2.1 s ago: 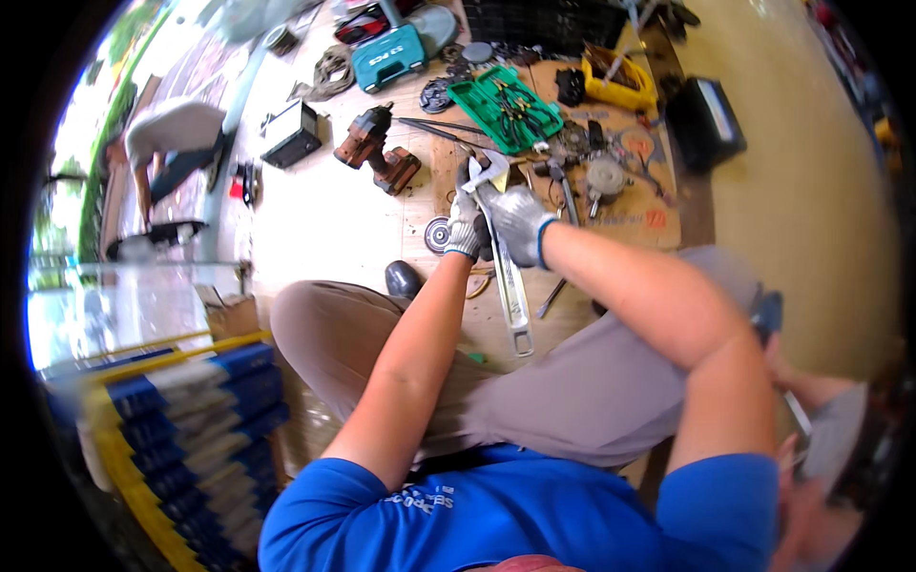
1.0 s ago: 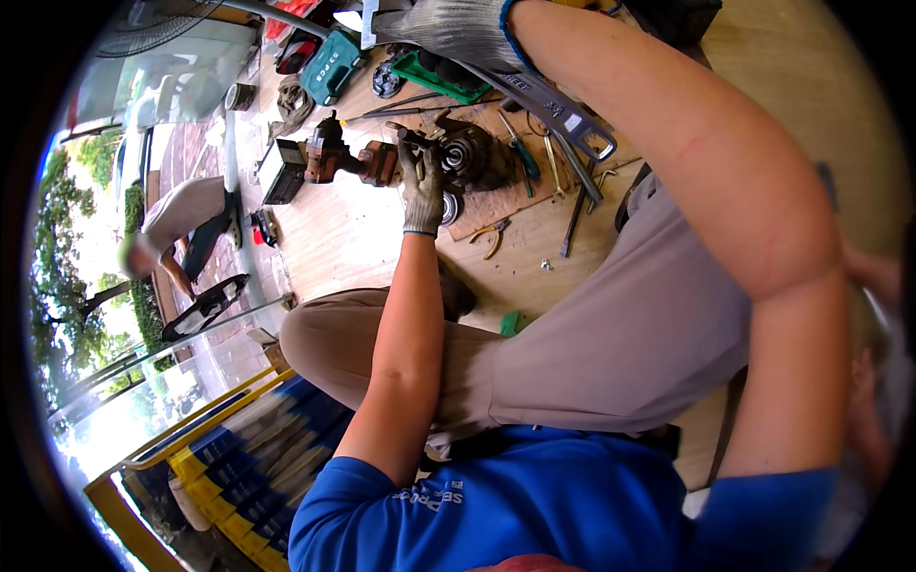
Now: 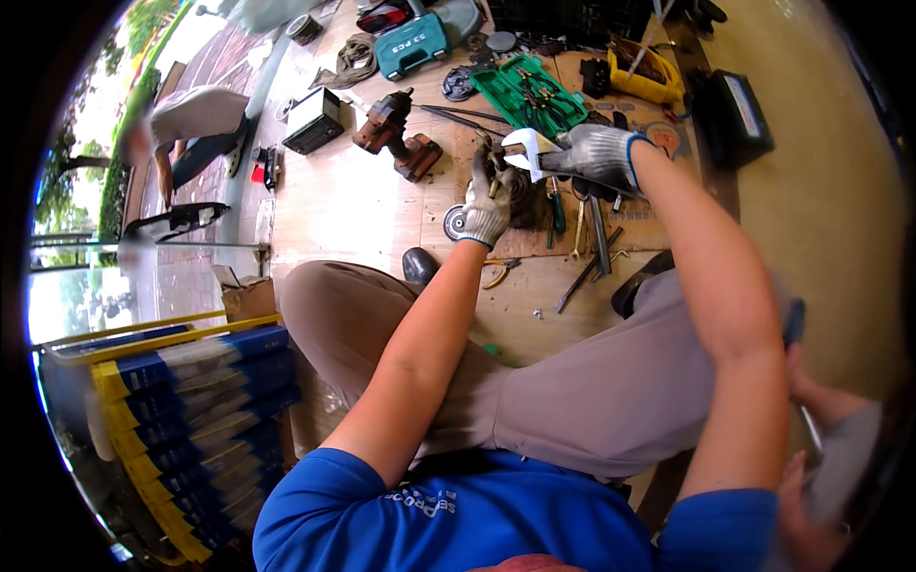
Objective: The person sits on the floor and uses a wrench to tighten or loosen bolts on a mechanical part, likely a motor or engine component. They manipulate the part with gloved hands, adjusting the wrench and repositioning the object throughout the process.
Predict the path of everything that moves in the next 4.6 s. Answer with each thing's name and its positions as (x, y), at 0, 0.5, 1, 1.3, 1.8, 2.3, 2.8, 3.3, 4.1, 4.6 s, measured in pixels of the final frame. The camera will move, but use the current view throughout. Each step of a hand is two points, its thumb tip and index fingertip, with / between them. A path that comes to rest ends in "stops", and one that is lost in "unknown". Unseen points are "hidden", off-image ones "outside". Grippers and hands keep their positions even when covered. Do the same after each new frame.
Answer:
large silver adjustable wrench: (580, 164) (580, 155) (573, 171) (579, 181) (538, 233) (537, 234) (525, 178) (589, 176) (577, 174) (591, 194)
dark metal compressor-like engine part: (515, 189) (516, 185) (503, 200) (493, 196) (495, 200) (503, 195) (508, 188) stops
right hand: (544, 163)/(577, 177) (545, 154)/(574, 170) (523, 159)/(552, 177) (529, 157)/(557, 179) (511, 163)/(507, 187) (509, 171)/(496, 191) (503, 103)/(504, 146) (544, 152)/(571, 179) (534, 154)/(565, 181) (545, 177)/(561, 190)

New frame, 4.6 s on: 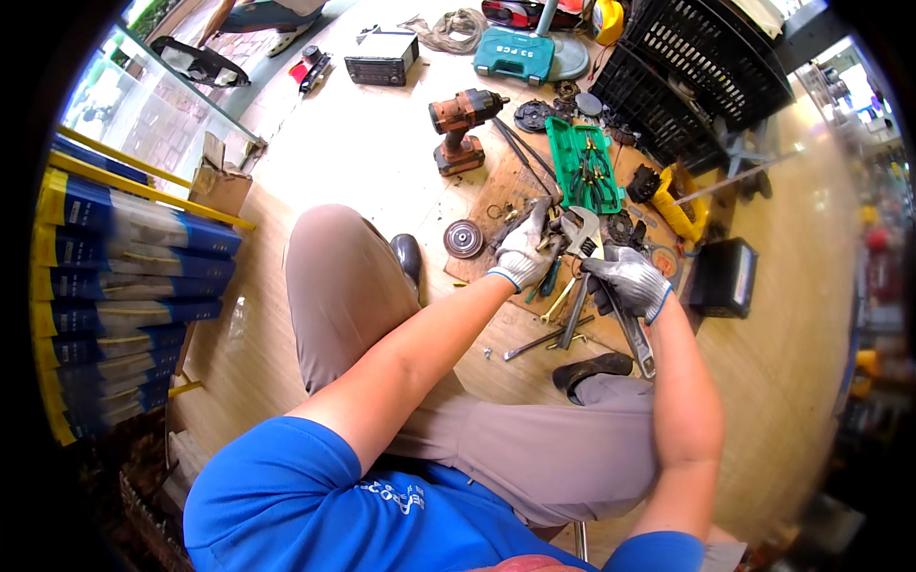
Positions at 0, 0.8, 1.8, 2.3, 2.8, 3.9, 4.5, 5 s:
large silver adjustable wrench: (613, 290) (511, 283) (642, 285) (643, 283) (627, 262) (599, 299) (558, 318) (554, 308)
left hand: (557, 239)/(552, 200) (538, 223)/(531, 205) (542, 227)/(536, 189) (546, 229)/(537, 191) (543, 228)/(535, 192) (548, 226)/(542, 195) (558, 227)/(549, 194) (552, 228)/(537, 195)
right hand: (585, 256)/(590, 273) (504, 245)/(516, 250) (665, 246)/(660, 243) (663, 238)/(663, 225) (617, 253)/(621, 250) (586, 285)/(599, 288) (535, 309)/(547, 308) (551, 302)/(552, 299)

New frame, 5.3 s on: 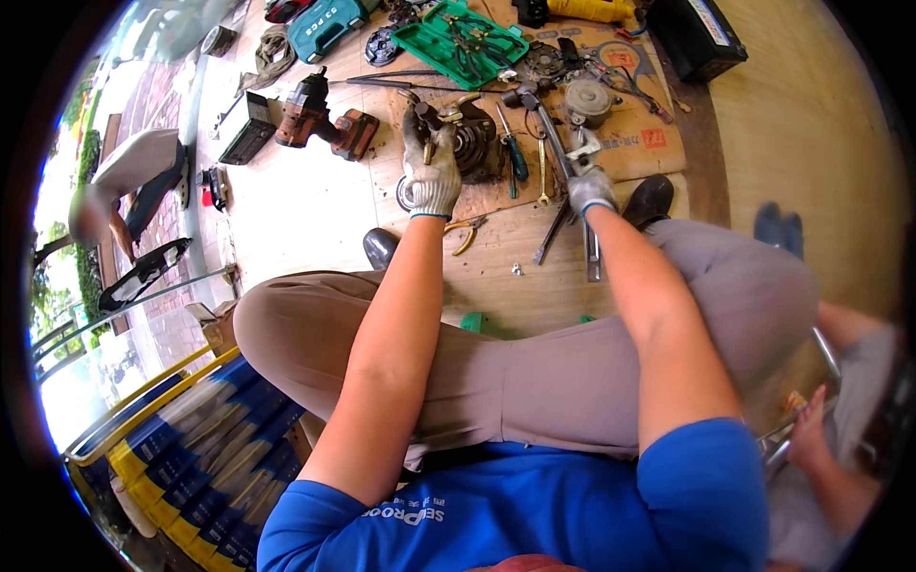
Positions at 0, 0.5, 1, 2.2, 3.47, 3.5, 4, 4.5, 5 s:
large silver adjustable wrench: (590, 203) (591, 184) stops
dark metal compressor-like engine part: (461, 140) (453, 146) (466, 139) (458, 142) (447, 156) (446, 159) (442, 162) (435, 167) (460, 143)
dark L-shaped socket wrench: (554, 229) (554, 229) (554, 236) (457, 216) hidden hidden hidden (437, 250) (416, 202)
left hand: (447, 127)/(417, 111) (445, 131)/(412, 113) (445, 129)/(413, 114) (458, 128)/(432, 104) (492, 114)/(444, 97) (491, 115)/(444, 99) (486, 113)/(438, 98) (470, 124)/(427, 110) (456, 131)/(429, 109)
right hand: (577, 178)/(583, 178) (592, 170)/(596, 168) (548, 219)/(550, 224) (488, 187)/(505, 176) (523, 158)/(524, 136) (524, 158)/(524, 133) (528, 148)/(514, 123) (528, 198)/(542, 183) (508, 183)/(514, 182)

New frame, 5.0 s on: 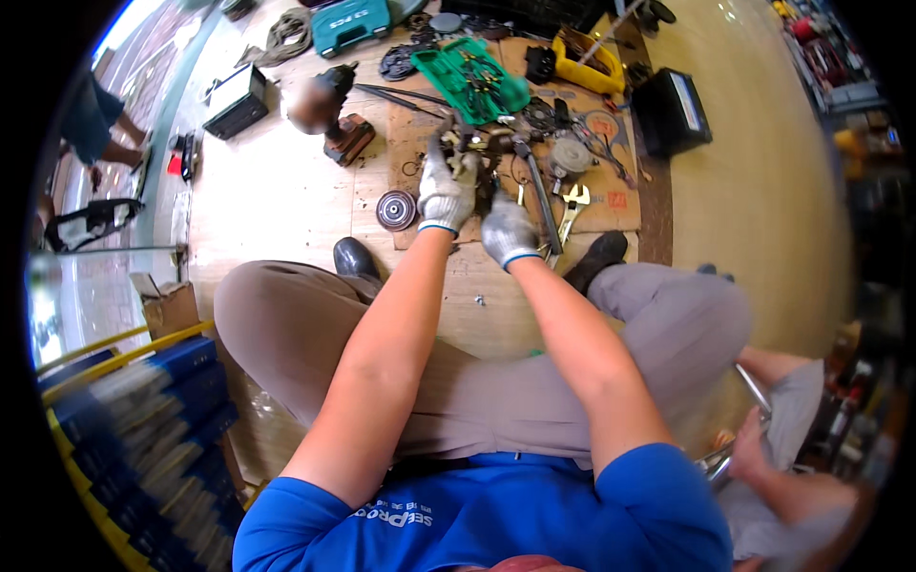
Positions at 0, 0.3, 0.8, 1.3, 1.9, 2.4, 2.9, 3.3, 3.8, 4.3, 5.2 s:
large silver adjustable wrench: (565, 225) (565, 225) (565, 225) (565, 225) (572, 220) (552, 222) (608, 231) (623, 180) (561, 184) (522, 162) (534, 159)
dark metal compressor-like engine part: (468, 169) (467, 169) (467, 167) (445, 172) (449, 173) (454, 176) (510, 160) (472, 169) (459, 167) stops
dark L-shaped socket wrench: (497, 200) (505, 216) (535, 236) (505, 193) (515, 233) stops
left hand: (469, 157)/(448, 131) (458, 151)/(430, 131) (457, 151)/(428, 134) (438, 160)/(408, 140) (426, 178)/(405, 150) (440, 166)/(411, 145) (450, 161)/(425, 138) (460, 157)/(443, 132) (473, 154)/(452, 122) (477, 157)/(453, 126) (479, 156)/(444, 127)
right hand: (495, 215)/(497, 216) (484, 215)/(484, 214) (514, 260)/(515, 264) (521, 208)/(530, 210) (552, 213)/(561, 216) (535, 234)/(553, 233) (545, 231)/(547, 232) (602, 169)/(604, 168) (534, 135)/(547, 157) (504, 140)/(527, 159) (509, 130)/(527, 158)

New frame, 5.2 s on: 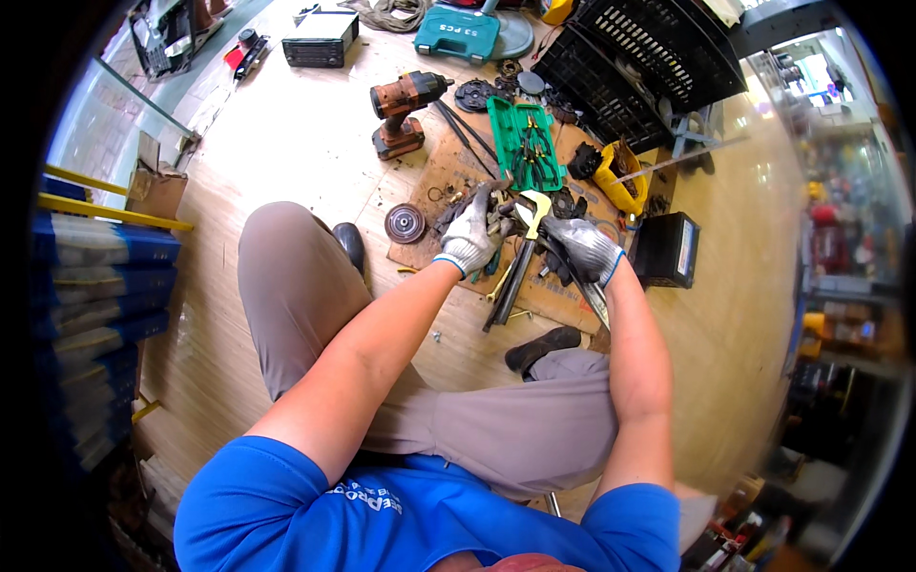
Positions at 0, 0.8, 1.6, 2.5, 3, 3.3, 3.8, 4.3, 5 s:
large silver adjustable wrench: (568, 260) (570, 264) (563, 256) (566, 260) (539, 277) (563, 265) (569, 259) (564, 257) (550, 275)
right hand: (546, 218)/(547, 246) (542, 236)/(546, 253) (543, 231)/(545, 246) (542, 229)/(544, 243) (533, 226)/(525, 248) (542, 225)/(540, 249) (546, 228)/(550, 253) (535, 226)/(543, 256) (517, 237)/(521, 258)

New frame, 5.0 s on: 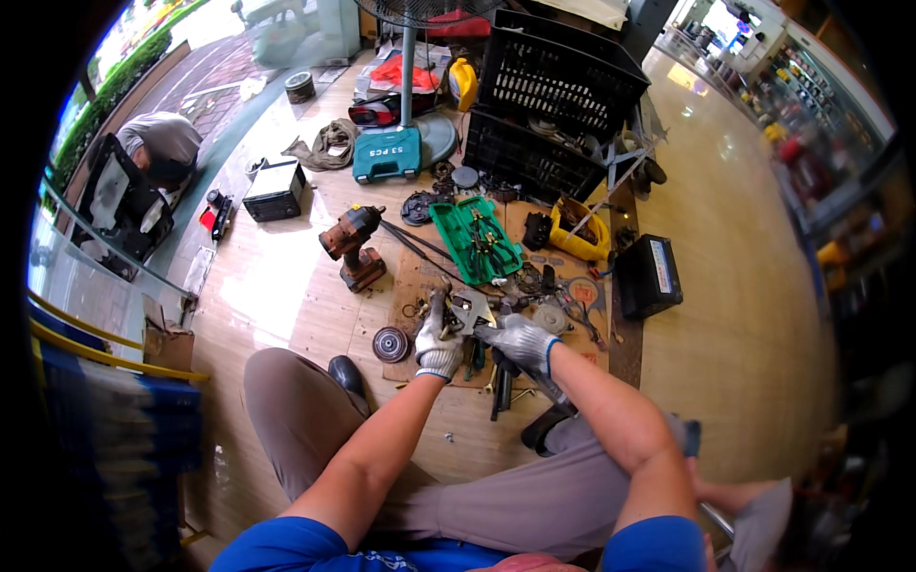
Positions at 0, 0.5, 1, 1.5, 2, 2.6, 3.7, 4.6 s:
large silver adjustable wrench: (515, 355) (436, 378) (466, 378) (526, 334) (516, 324) (513, 335) (510, 372) (517, 342)
left hand: (466, 318)/(447, 290) (458, 319)/(447, 299) (461, 311)/(468, 296) (467, 316)/(449, 288) (464, 316)/(444, 286) (464, 319)/(449, 286) (472, 321)/(450, 291) (458, 318)/(443, 286)
right hand: (476, 331)/(488, 347) (435, 326)/(423, 356) (455, 334)/(449, 335) (488, 314)/(506, 338) (488, 314)/(506, 337) (485, 318)/(502, 340) (477, 333)/(485, 353) (494, 328)/(495, 303)

